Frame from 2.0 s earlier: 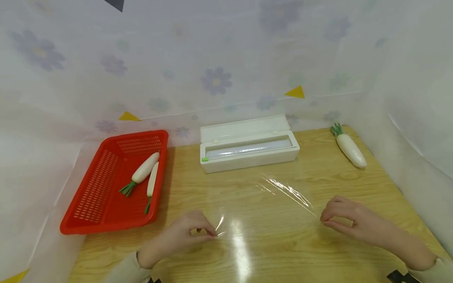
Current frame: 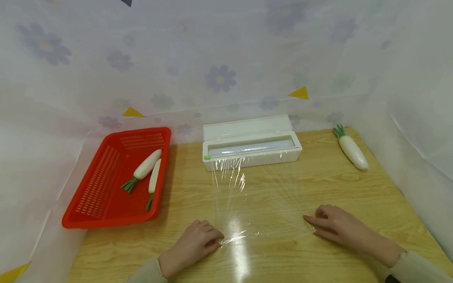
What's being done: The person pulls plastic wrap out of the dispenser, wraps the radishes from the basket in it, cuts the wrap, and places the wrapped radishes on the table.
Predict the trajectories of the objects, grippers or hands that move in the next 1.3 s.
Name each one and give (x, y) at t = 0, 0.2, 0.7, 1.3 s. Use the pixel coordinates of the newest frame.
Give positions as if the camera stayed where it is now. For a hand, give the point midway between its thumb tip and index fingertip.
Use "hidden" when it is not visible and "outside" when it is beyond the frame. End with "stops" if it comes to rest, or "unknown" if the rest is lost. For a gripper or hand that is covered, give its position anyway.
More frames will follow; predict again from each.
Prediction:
left hand: (224, 242) (223, 237) (195, 186) unknown

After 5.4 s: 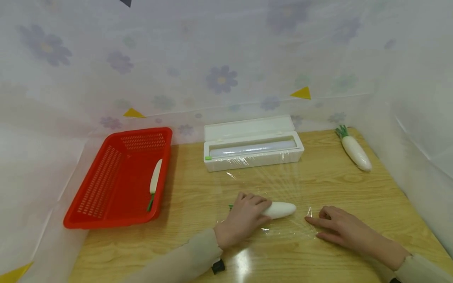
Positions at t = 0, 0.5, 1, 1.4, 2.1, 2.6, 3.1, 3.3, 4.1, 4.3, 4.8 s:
white radish with green leaves: (271, 210) (272, 213) (271, 213) (268, 213) (268, 213) (268, 210) (266, 202) (266, 200) (266, 209) (266, 211) (267, 207)
clear plastic wrap sheet: (262, 197) (262, 197) (263, 196) (263, 199) (263, 196) (261, 192) stops
left hand: (274, 211) (274, 213) (272, 212) (253, 239) (247, 238) (244, 215) (240, 198) (240, 196) (263, 221) (259, 224) (257, 214)
right hand: (315, 228) (314, 227) (314, 228) (309, 238) (306, 223) (305, 206) (298, 194) (297, 196) (282, 223) (285, 225) (285, 211)

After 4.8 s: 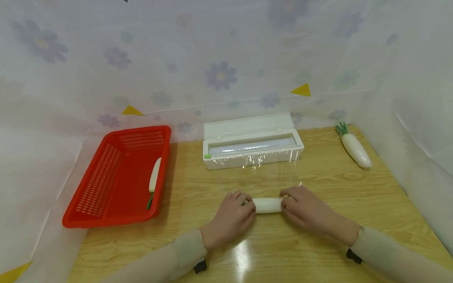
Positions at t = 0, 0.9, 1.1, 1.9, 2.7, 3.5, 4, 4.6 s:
white radish with green leaves: (266, 205) (266, 199) (265, 200) (267, 199) (265, 192) (263, 184) (261, 180) (261, 176)
clear plastic wrap sheet: (262, 188) (261, 184) (261, 185) (262, 184) (261, 179) (261, 176) (261, 172) (260, 171)
left hand: (256, 212) (257, 195) (256, 197) (259, 200) (252, 189) (250, 182) (249, 181) (250, 176)
right hand: (284, 209) (280, 194) (279, 197) (278, 202) (281, 193) (280, 183) (281, 179) (281, 173)

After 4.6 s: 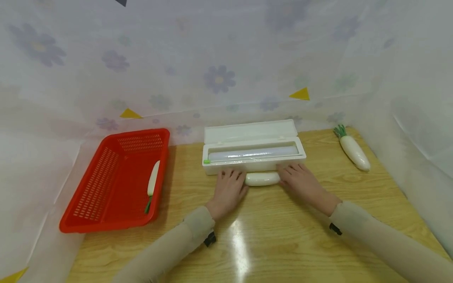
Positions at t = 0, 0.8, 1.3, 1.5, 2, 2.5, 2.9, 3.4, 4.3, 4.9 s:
left hand: (249, 179) (248, 175) (248, 175) (247, 176) (219, 160) (213, 155) stops
right hand: (280, 176) (279, 171) (279, 174) (280, 175) (270, 163) (234, 155) (213, 157) (211, 157) (218, 157) unknown

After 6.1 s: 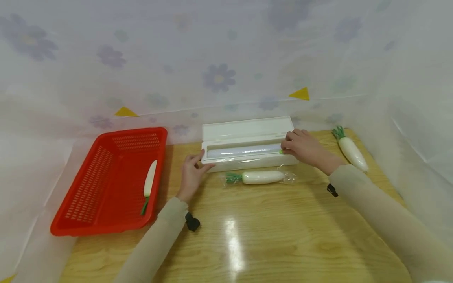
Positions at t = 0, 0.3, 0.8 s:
small green slide cutter: (282, 152) (292, 150) hidden
right hand: (286, 152) (297, 151) unknown

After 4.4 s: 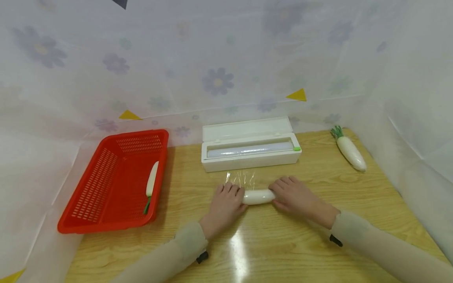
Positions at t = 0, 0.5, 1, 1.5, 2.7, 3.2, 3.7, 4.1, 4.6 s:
white radish with green leaves: (256, 197) (254, 201) (253, 198) (252, 194) (251, 185) (250, 181) (251, 189) (250, 198) (251, 193)
clear plastic wrap sheet: (255, 189) (254, 195) (253, 193) (252, 192) (251, 185) (250, 181) (251, 189) (250, 198) (251, 193)
left hand: (247, 197) (249, 203) (246, 200) (245, 194) (244, 185) (243, 184) (242, 192) (242, 200) (242, 193)
right hand: (273, 196) (268, 204) (269, 199) (269, 195) (267, 185) (267, 180) (268, 185) (270, 197) (271, 191)

